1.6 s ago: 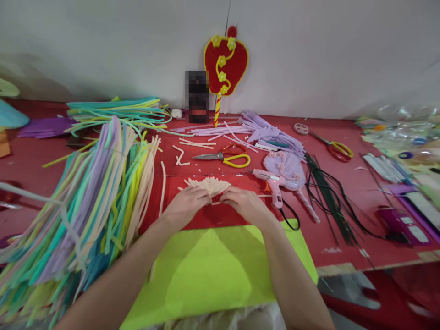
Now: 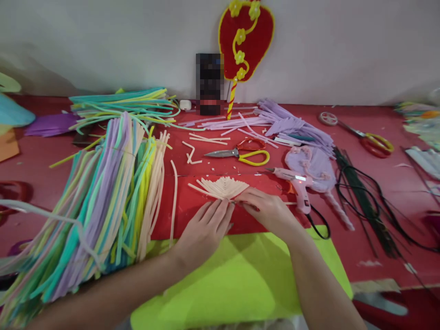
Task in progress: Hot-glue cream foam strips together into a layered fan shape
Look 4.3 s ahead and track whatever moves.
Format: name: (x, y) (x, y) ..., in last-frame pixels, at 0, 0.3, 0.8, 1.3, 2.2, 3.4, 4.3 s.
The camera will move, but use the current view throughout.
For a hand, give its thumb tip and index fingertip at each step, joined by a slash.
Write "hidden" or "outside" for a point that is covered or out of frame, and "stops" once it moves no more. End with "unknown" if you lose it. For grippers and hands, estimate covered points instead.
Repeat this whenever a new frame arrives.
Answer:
long cream pipe-cleaner strip: (234, 202) (232, 201) (232, 202) (231, 209) (232, 213) (230, 203) (232, 201)
left hand: (227, 223)/(232, 205) (229, 220)/(228, 201) (222, 220)/(229, 204) (215, 213)/(223, 206) (222, 223)/(229, 218) (215, 217)/(221, 205) (228, 223)/(227, 200)
right hand: (243, 203)/(235, 201) (242, 203)/(233, 201) (244, 206)/(235, 203) (243, 211)/(234, 212) (245, 211)/(234, 217) (235, 202)/(227, 205) (239, 199)/(232, 204)

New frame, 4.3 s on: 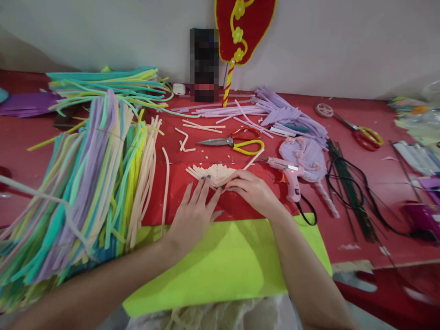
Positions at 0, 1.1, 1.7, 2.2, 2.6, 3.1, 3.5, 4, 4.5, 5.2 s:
long cream pipe-cleaner strip: (225, 189) (223, 187) (227, 185) (227, 186) (228, 207) (228, 203) (226, 201) (224, 199) (223, 201) (227, 196)
left hand: (220, 209)/(219, 187) (218, 208)/(219, 189) (219, 208)/(219, 190) (219, 207)/(220, 188) (218, 206)/(219, 193) (222, 211)/(221, 205) (208, 205)/(218, 202) (211, 204)/(220, 200) (210, 205)/(219, 201) (216, 205)/(221, 195)
right hand: (231, 186)/(224, 192) (227, 185)/(222, 185) (246, 175)/(241, 174) (248, 176)/(245, 176) (254, 179)/(247, 182) (251, 181)/(244, 183) (254, 188)/(248, 192) (234, 198)/(225, 200) (228, 201)/(221, 202) (231, 196)/(228, 197)

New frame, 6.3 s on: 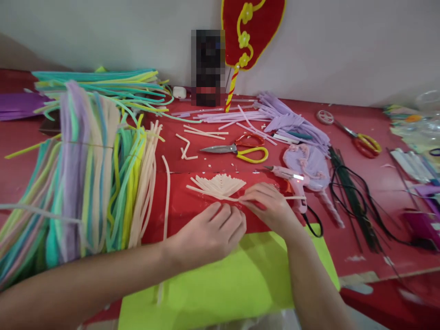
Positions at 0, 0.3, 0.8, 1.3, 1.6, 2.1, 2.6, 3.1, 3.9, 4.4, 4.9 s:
long cream pipe-cleaner strip: (238, 200) (232, 200) (231, 201) (230, 207) (231, 208) (233, 213) (234, 218) (233, 211) (229, 201) stops
left hand: (232, 227)/(241, 215) (226, 227)/(236, 210) (216, 229)/(226, 212) (208, 217)/(221, 206) (211, 218)/(222, 208) (220, 223)/(228, 217) (224, 228)/(232, 224) (213, 218)/(226, 210) (222, 222)/(220, 195) (221, 224)/(220, 196) (222, 229)/(229, 202)
right hand: (244, 202)/(242, 201) (237, 203)/(234, 202) (233, 204)/(231, 203) (237, 207)/(233, 207) (240, 208)/(234, 208) (246, 209)/(236, 212) (246, 212)/(237, 217) (245, 205)/(237, 210) (238, 198)/(230, 201) (237, 196)/(229, 197) (290, 182)/(302, 178)

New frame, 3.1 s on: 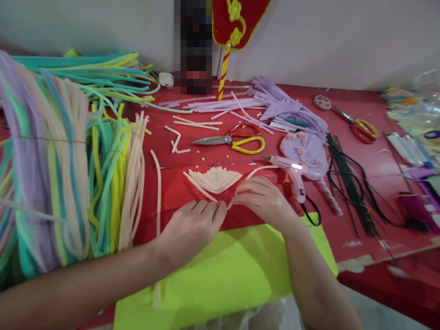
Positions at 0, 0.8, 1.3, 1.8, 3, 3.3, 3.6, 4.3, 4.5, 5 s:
long cream pipe-cleaner strip: (229, 206) (225, 196) (223, 192) (225, 192) (224, 191) stops
left hand: (207, 215)/(221, 205) (218, 217)/(215, 189) (217, 219)/(215, 190) (218, 224)/(225, 196) (219, 225)/(223, 195) (217, 224)/(223, 195) (215, 221)/(221, 193) (217, 220)/(216, 191) stops
right hand: (241, 198)/(233, 204) (234, 191)/(226, 195) (233, 189)/(224, 191) (288, 172)/(300, 167) unknown

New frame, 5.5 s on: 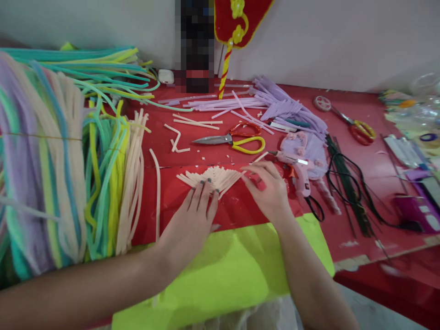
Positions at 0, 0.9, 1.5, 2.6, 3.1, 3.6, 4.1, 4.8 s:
long cream pipe-cleaner strip: (225, 189) (224, 188) (223, 188) (224, 188) (226, 188) (225, 195) (223, 195) (225, 201)
left hand: (215, 221)/(215, 194) (196, 209)/(212, 191) (208, 215)/(213, 191) (205, 212)/(216, 194) (205, 208)/(216, 192) (206, 201)/(214, 197) (210, 207)/(218, 205) (208, 207)/(214, 212)
right hand: (247, 177)/(242, 170) (224, 192)/(221, 186) (224, 193)/(222, 186) (230, 191)/(227, 183) (245, 180)/(242, 177) (249, 182)/(246, 183) (231, 205)/(223, 201) (231, 203)/(227, 209)

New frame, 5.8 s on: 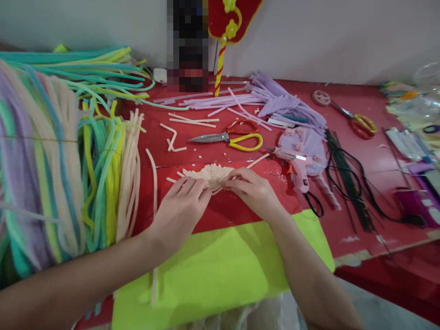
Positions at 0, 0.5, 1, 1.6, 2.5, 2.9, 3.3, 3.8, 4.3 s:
long cream pipe-cleaner strip: (221, 189) (222, 185) (224, 185) (224, 186) (221, 188) (221, 187) (221, 187) (222, 192) (230, 201)
left hand: (198, 195)/(205, 194) (205, 196)/(214, 184) (215, 204)/(219, 183) (203, 198)/(218, 183) (222, 247)/(219, 247) (221, 243)/(220, 244) (220, 244)/(219, 244) (220, 243)/(219, 243) (215, 205)/(220, 200)
right hand: (232, 185)/(223, 187) (235, 182)/(226, 181) (248, 172)/(241, 173) (249, 172)/(242, 173) (249, 173)/(246, 172) (245, 176)/(241, 175) (221, 195)/(215, 191) (220, 193)/(216, 196) (239, 197)/(233, 201)

